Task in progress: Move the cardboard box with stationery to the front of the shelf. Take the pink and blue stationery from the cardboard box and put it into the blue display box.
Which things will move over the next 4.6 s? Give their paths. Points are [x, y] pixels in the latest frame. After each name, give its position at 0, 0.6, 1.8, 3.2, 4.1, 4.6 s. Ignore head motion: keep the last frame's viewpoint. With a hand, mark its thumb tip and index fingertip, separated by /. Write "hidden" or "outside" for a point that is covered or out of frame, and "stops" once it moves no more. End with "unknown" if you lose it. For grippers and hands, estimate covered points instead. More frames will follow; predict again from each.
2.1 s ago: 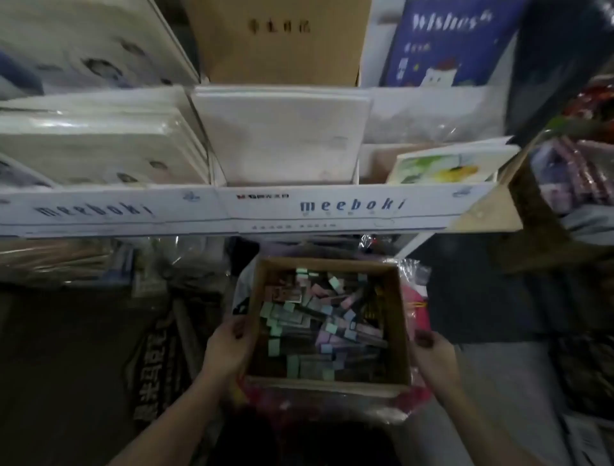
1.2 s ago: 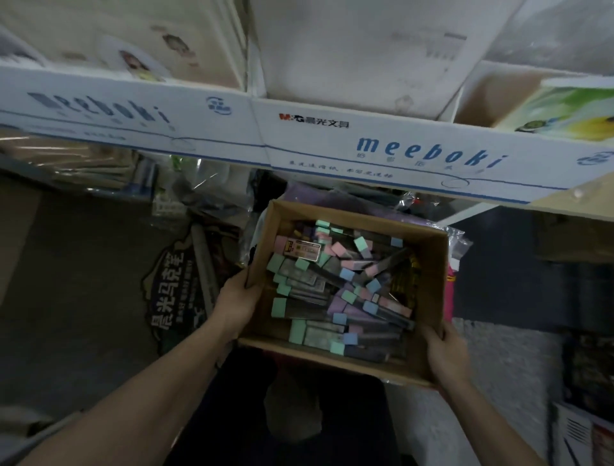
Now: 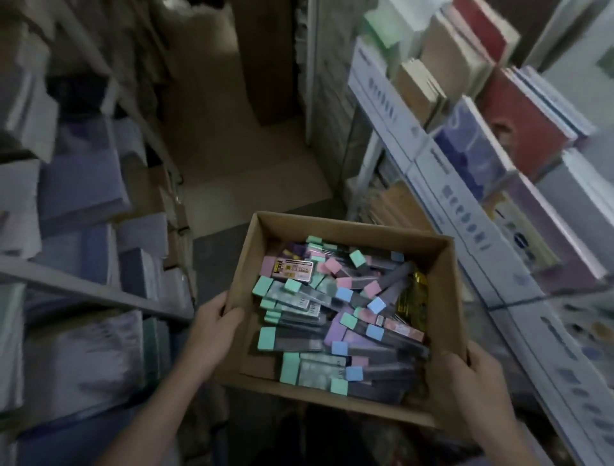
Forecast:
open cardboard box of stationery: [338, 319] [251, 134] outside outside outside outside
left hand: [244, 307]/[255, 302] [168, 140]/[176, 131] outside outside outside outside
right hand: [442, 357]/[435, 354] [327, 123]/[320, 123] outside outside outside outside

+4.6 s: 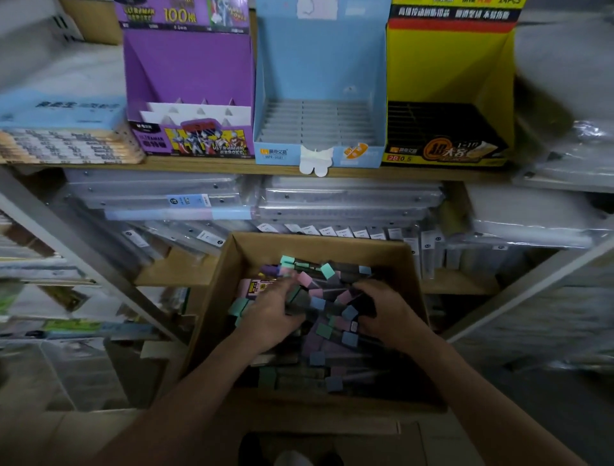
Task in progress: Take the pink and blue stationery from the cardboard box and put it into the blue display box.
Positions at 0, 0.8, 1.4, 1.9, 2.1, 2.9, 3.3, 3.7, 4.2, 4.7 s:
pink-capped pencil lead case: [353, 293] [345, 292] [342, 291] [340, 282] [338, 268] [321, 252] [318, 239] [308, 225] [323, 95] [296, 44]
blue-capped pencil lead case: [355, 308] [341, 296] [349, 299] [345, 287] [345, 278] [306, 263] [295, 257] [288, 241] [225, 143] [207, 106]
blue-capped pencil lead case: [333, 309] [320, 305] [326, 300] [324, 288] [323, 269] [295, 256] [291, 256] [281, 246] [213, 142] [201, 107]
pink-capped pencil lead case: [327, 293] [320, 288] [320, 285] [313, 273] [312, 252] [299, 231] [291, 217] [278, 201] [199, 119] [188, 94]
left hand: [306, 313]/[301, 271] [312, 295]/[306, 277] [319, 298]/[310, 281] [320, 288]/[321, 276] [327, 270]/[330, 269] [293, 248]/[310, 242] [300, 253]/[310, 245] [295, 235]/[306, 225] [232, 142]/[243, 135] [217, 106]/[233, 106]
right hand: [355, 320]/[348, 290] [337, 307]/[341, 290] [340, 314]/[335, 293] [335, 305]/[340, 296] [331, 290]/[326, 282] [292, 254]/[294, 243] [271, 264]/[285, 243] [287, 234]/[287, 223] [315, 94]/[318, 93] [297, 41]/[306, 31]

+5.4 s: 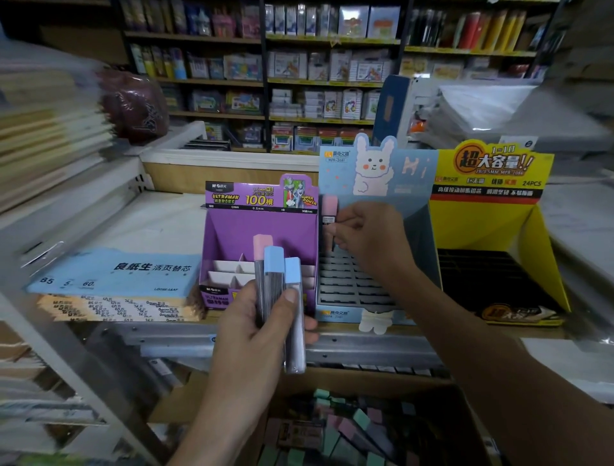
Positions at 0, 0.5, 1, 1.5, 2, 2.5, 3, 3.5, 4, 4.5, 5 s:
blue-capped pencil lead case: [295, 315] [308, 309] [351, 290] [369, 289] [388, 232] [373, 221] [364, 225] stops
blue-capped pencil lead case: [273, 291] [289, 285] [322, 294] [344, 291] [327, 280] [318, 276] [321, 274] [335, 268] [357, 279] [398, 224] [385, 229]
pink-capped pencil lead case: [261, 274] [273, 269] [312, 273] [330, 276] [312, 270] [300, 263] [301, 263] [307, 266] [319, 263] [318, 262] [314, 265]
left hand: [289, 291]/[303, 286] [306, 285]/[313, 284] [336, 286]/[356, 284] [360, 294]/[368, 292] [336, 276]/[341, 297] [318, 278]/[333, 283] [320, 277]/[338, 273] [339, 280]/[343, 276] [335, 273]/[353, 283] [320, 272]/[338, 279] [316, 267]/[331, 270]
right hand: [329, 224]/[336, 223] [343, 233]/[343, 240] [360, 254]/[356, 268] [367, 267]/[358, 273] [401, 214]/[404, 215] [383, 211]/[382, 218] [372, 221]/[384, 232] [357, 223]/[363, 248] [362, 253]/[373, 271] [411, 196]/[418, 190] [398, 203]/[396, 197]

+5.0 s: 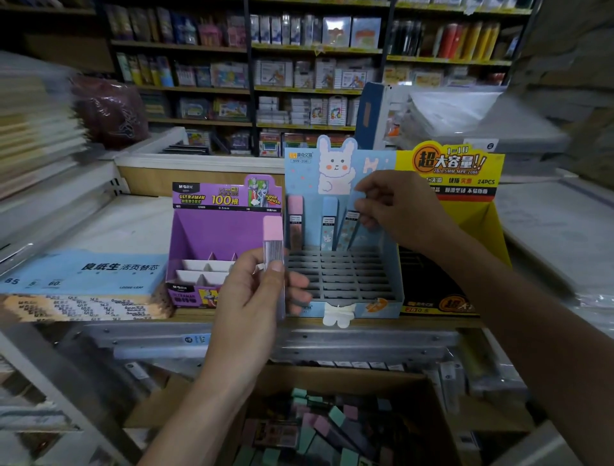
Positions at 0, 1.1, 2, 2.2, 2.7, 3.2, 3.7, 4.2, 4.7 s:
pink-capped pencil lead case: [273, 259] [295, 207] [315, 201] [315, 204] [314, 218] [312, 224] stops
left hand: [276, 261]/[290, 264] [290, 202]/[309, 211] [322, 189]/[320, 171] [317, 190]/[321, 169] [316, 195]/[322, 187] [315, 200]/[313, 194] [312, 228]/[314, 223] [323, 453]/[331, 446] outside
right hand: [360, 201]/[358, 196] [407, 237]/[401, 227] [432, 265]/[423, 257] [427, 277]/[420, 270] [427, 274]/[425, 275] [428, 275]/[425, 277] [448, 284]/[446, 285] [374, 444]/[373, 456] outside

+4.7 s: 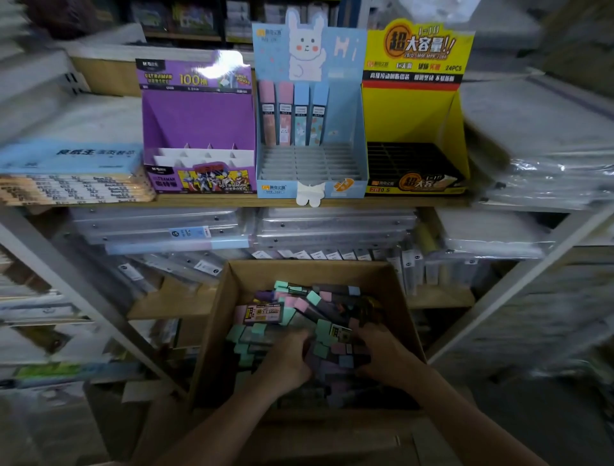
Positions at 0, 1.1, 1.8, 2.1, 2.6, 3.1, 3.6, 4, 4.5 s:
pink-capped pencil lead case: hidden [357, 324] [337, 313] [326, 304] [328, 241] [309, 86] [275, 73] [261, 86] [254, 89]
blue-capped pencil lead case: hidden hidden [324, 318] [312, 310] [287, 268] [239, 170] [228, 138] [231, 136] [235, 140]
green-capped pencil lead case: hidden hidden [328, 286] [320, 280] [297, 231] [241, 126] [227, 97] [227, 96] [228, 108]
green-capped pencil lead case: hidden [332, 352] [311, 308] [301, 302] [275, 251] [222, 153] [213, 124] stops
left hand: [328, 366]/[327, 336] [328, 352]/[325, 340] [325, 314]/[323, 295] [315, 319]/[316, 298] [290, 277]/[294, 263] [241, 171]/[247, 168] [232, 144]/[242, 138] [232, 141]/[242, 129] [234, 142]/[239, 131]
right hand: [353, 369]/[346, 327] [345, 353]/[335, 338] [319, 301]/[305, 303] [317, 285]/[302, 298] [319, 249]/[335, 276] [313, 126]/[319, 125] [294, 101]/[291, 106] [278, 111]/[281, 108] [271, 117]/[279, 123]

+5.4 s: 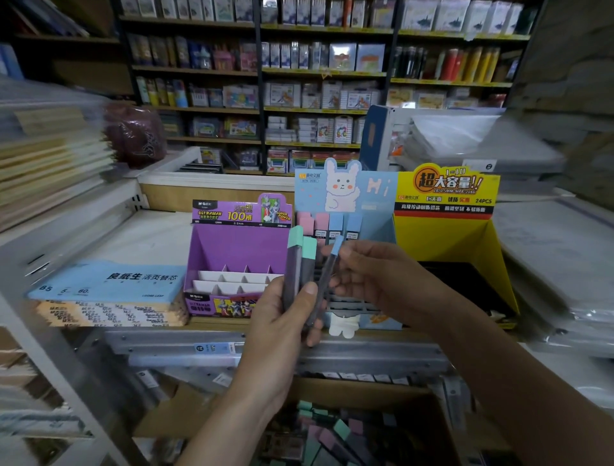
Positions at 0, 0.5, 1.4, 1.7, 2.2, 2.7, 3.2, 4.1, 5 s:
blue-capped pencil lead case: [325, 281] [360, 248] [336, 241] [334, 240] [345, 233] stops
green-capped pencil lead case: [306, 274] [296, 272] [292, 271] [292, 269] [313, 276] [336, 268] [373, 254] [374, 237] [374, 240]
green-capped pencil lead case: [292, 269] [281, 268] [279, 267] [279, 266] [298, 267] [302, 266] [305, 269] [312, 265] [320, 239]
left hand: [311, 284]/[318, 281] [297, 283]/[305, 285] [295, 285]/[303, 281] [295, 284]/[302, 281] [311, 286]/[324, 282] [318, 286]/[332, 291] [323, 288]/[331, 288] [312, 273]/[329, 282] [314, 249]/[333, 251]
right hand: [339, 252]/[323, 260] [366, 231]/[371, 227] [344, 233]/[347, 229] [341, 234]/[346, 233] [327, 245]/[322, 245] [352, 243]/[335, 237] [383, 234]/[384, 222] [379, 221]/[382, 213] [432, 274]/[430, 266]

